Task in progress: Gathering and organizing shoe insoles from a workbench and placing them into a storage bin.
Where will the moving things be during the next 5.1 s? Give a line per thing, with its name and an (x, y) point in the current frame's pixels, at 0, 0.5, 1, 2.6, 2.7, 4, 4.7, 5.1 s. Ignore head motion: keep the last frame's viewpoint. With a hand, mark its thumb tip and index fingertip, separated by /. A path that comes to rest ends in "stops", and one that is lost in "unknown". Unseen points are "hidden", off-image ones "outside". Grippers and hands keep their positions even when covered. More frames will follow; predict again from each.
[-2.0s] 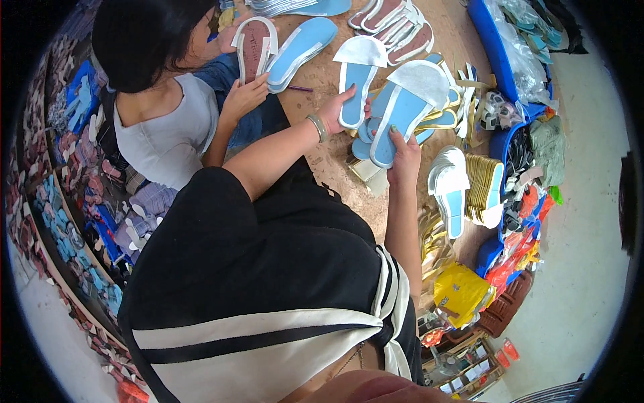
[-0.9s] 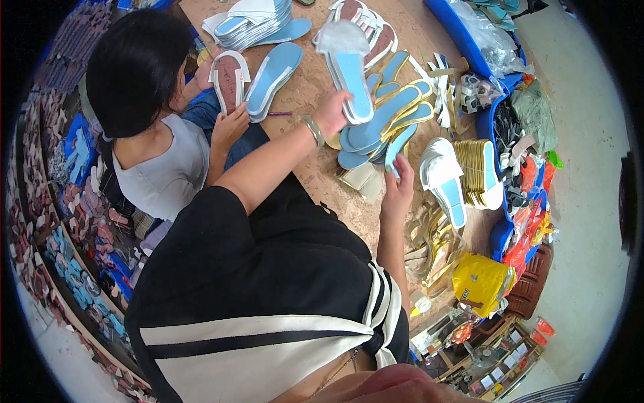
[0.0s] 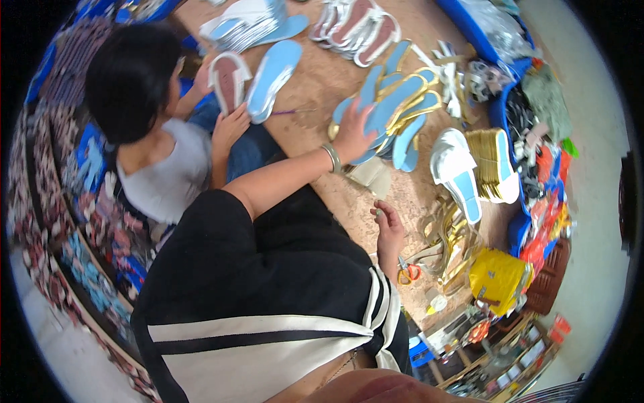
white-strapped sandal with marked brown underside: (228, 83) (228, 83) (228, 83) (232, 82) (228, 83) (231, 80) (249, 138) (251, 157)
left hand: (374, 133)/(370, 107) (269, 240)/(264, 230) (261, 293)/(261, 291) (230, 284)/(230, 279) (229, 282)/(230, 277) (203, 179)/(209, 162) (243, 97)/(261, 91) (244, 121)/(259, 116)
right hand: (379, 214)/(379, 204) (361, 246)/(361, 236) (342, 257)/(341, 249) (265, 98)/(262, 71) (263, 98)/(259, 72) (250, 84)/(252, 78) (298, 122)/(296, 118) (286, 175)/(284, 162)

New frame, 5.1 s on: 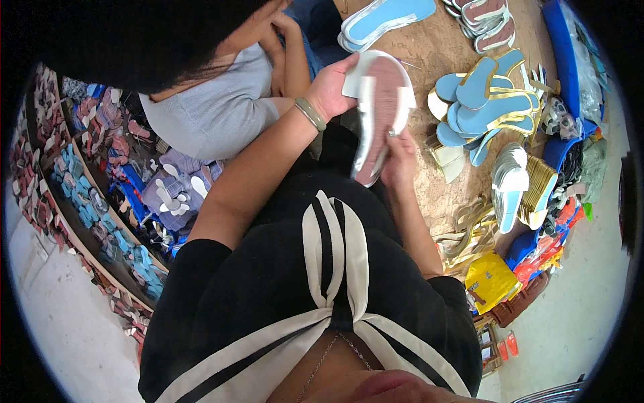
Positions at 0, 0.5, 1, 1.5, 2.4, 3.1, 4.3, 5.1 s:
left hand: (355, 53)/(378, 56) (351, 46)/(378, 42) (350, 46)/(376, 45) unknown
right hand: (385, 133)/(383, 117) (390, 116)/(387, 106) (391, 118)/(388, 108) (390, 119)/(387, 109) (391, 116)/(388, 106) (389, 118)/(386, 108) (405, 102)/(396, 94) (407, 99)/(400, 93)

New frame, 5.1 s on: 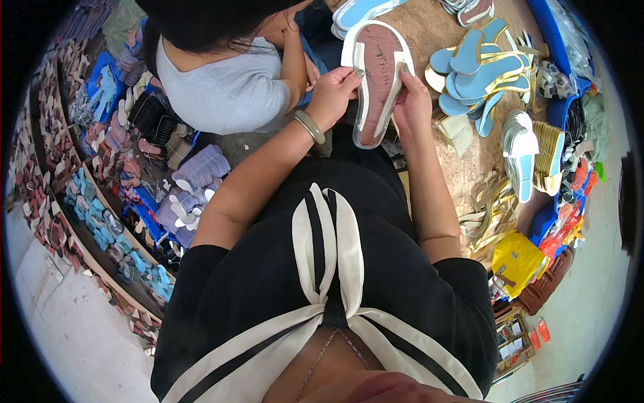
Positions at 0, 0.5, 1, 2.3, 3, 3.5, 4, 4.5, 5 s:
white-strapped sandal with marked brown underside: (376, 81) (380, 99) (379, 88) outside (477, 1) hidden hidden hidden hidden
left hand: (362, 75)/(369, 76) (362, 81)/(368, 78) (356, 79)/(364, 73) (314, 97)/(319, 90) (289, 145)/(291, 131) (268, 205)/(269, 199) (291, 237)/(290, 232) (290, 233)/(286, 227) (296, 241)/(291, 236)
right hand: (404, 70)/(397, 65) (365, 132)/(356, 108) (372, 121)/(405, 93) (437, 12)/outside (361, 120)/(359, 119) (336, 149)/(332, 146) (340, 132)/(328, 129) (360, 108)/(356, 107) (357, 118)/(353, 118)

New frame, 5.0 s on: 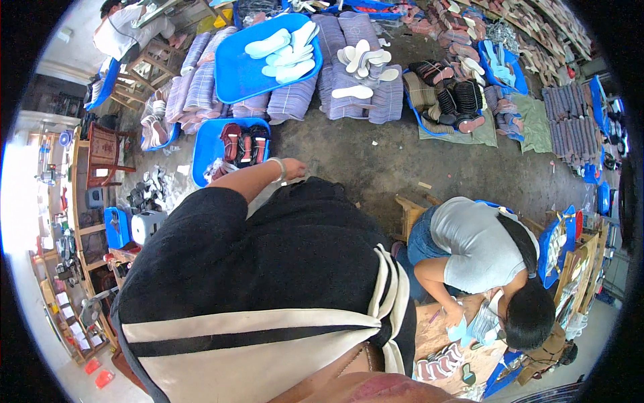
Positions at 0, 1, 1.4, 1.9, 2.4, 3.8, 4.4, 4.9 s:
large stack of light blue insoles: (289, 60) (289, 60) (289, 60) (289, 60) (294, 59) (300, 77) (297, 71) (277, 53)
left hand: (303, 179)/(305, 170) (267, 56)/(267, 65) (279, 45)/(280, 59) (286, 51)/(287, 66) (268, 51)/(271, 58) (281, 80)/(287, 89) (287, 76)/(295, 78) (274, 78)/(279, 78)
right hand: (370, 268)/(370, 263) (339, 87)/(339, 87) (332, 74)/(332, 76) (327, 37)/(338, 33) (316, 36)/(322, 35) (318, 37)/(325, 36) (315, 43)/(321, 40) (290, 44)/(291, 37)

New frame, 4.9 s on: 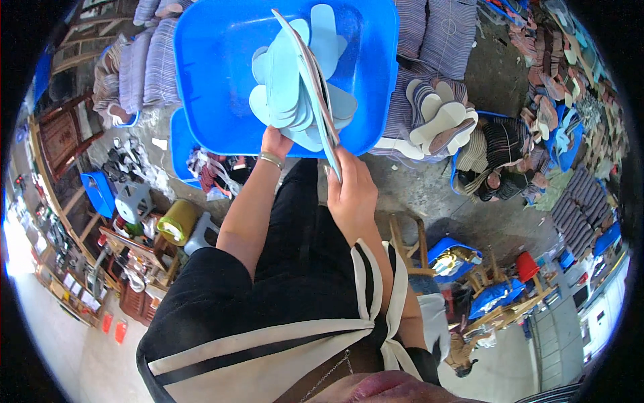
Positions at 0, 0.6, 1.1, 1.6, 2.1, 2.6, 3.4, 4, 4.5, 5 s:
large stack of light blue insoles: (292, 86) (275, 90) (263, 92) (202, 109) (218, 122) hidden hidden hidden hidden (444, 369)
small bunch of light blue insoles: (325, 40) (325, 40) (325, 40) (325, 40) (325, 40) (325, 40) (292, 53) (298, 89) outside (473, 395)
left hand: (280, 114)/(288, 106) (255, 111)/(267, 106) (233, 115)/(254, 106) (186, 146)/(204, 125) (200, 143)/(220, 121) unknown
right hand: (332, 168)/(339, 148) (301, 125)/(314, 114) (272, 131)/(281, 100) (240, 192)/(228, 157) (285, 44)/(273, 45) (347, 92)/(330, 88) (322, 62)/(327, 61) (361, 100)/(360, 84) (371, 265)/(410, 236) (412, 344)/(454, 308)

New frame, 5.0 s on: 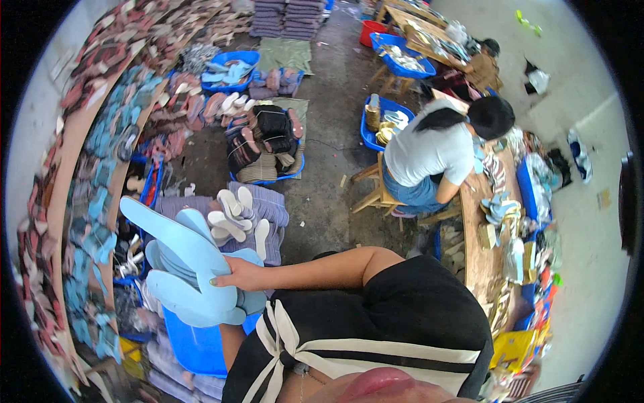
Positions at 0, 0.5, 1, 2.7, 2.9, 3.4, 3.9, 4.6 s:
large stack of light blue insoles: (191, 277) (266, 214) hidden (453, 274) (462, 275) (475, 277) (481, 273) (495, 273)
small bunch of light blue insoles: (186, 247) (282, 173) (496, 130) (495, 291) (499, 294) (506, 288) (498, 286) (522, 277)
right hand: (215, 285)/(203, 262) (301, 234)/(287, 210) (466, 165)/(452, 141) (473, 304)/(473, 302) (478, 305)/(478, 304) (489, 299)/(491, 300) (491, 299)/(491, 298) (510, 296)/(511, 293)

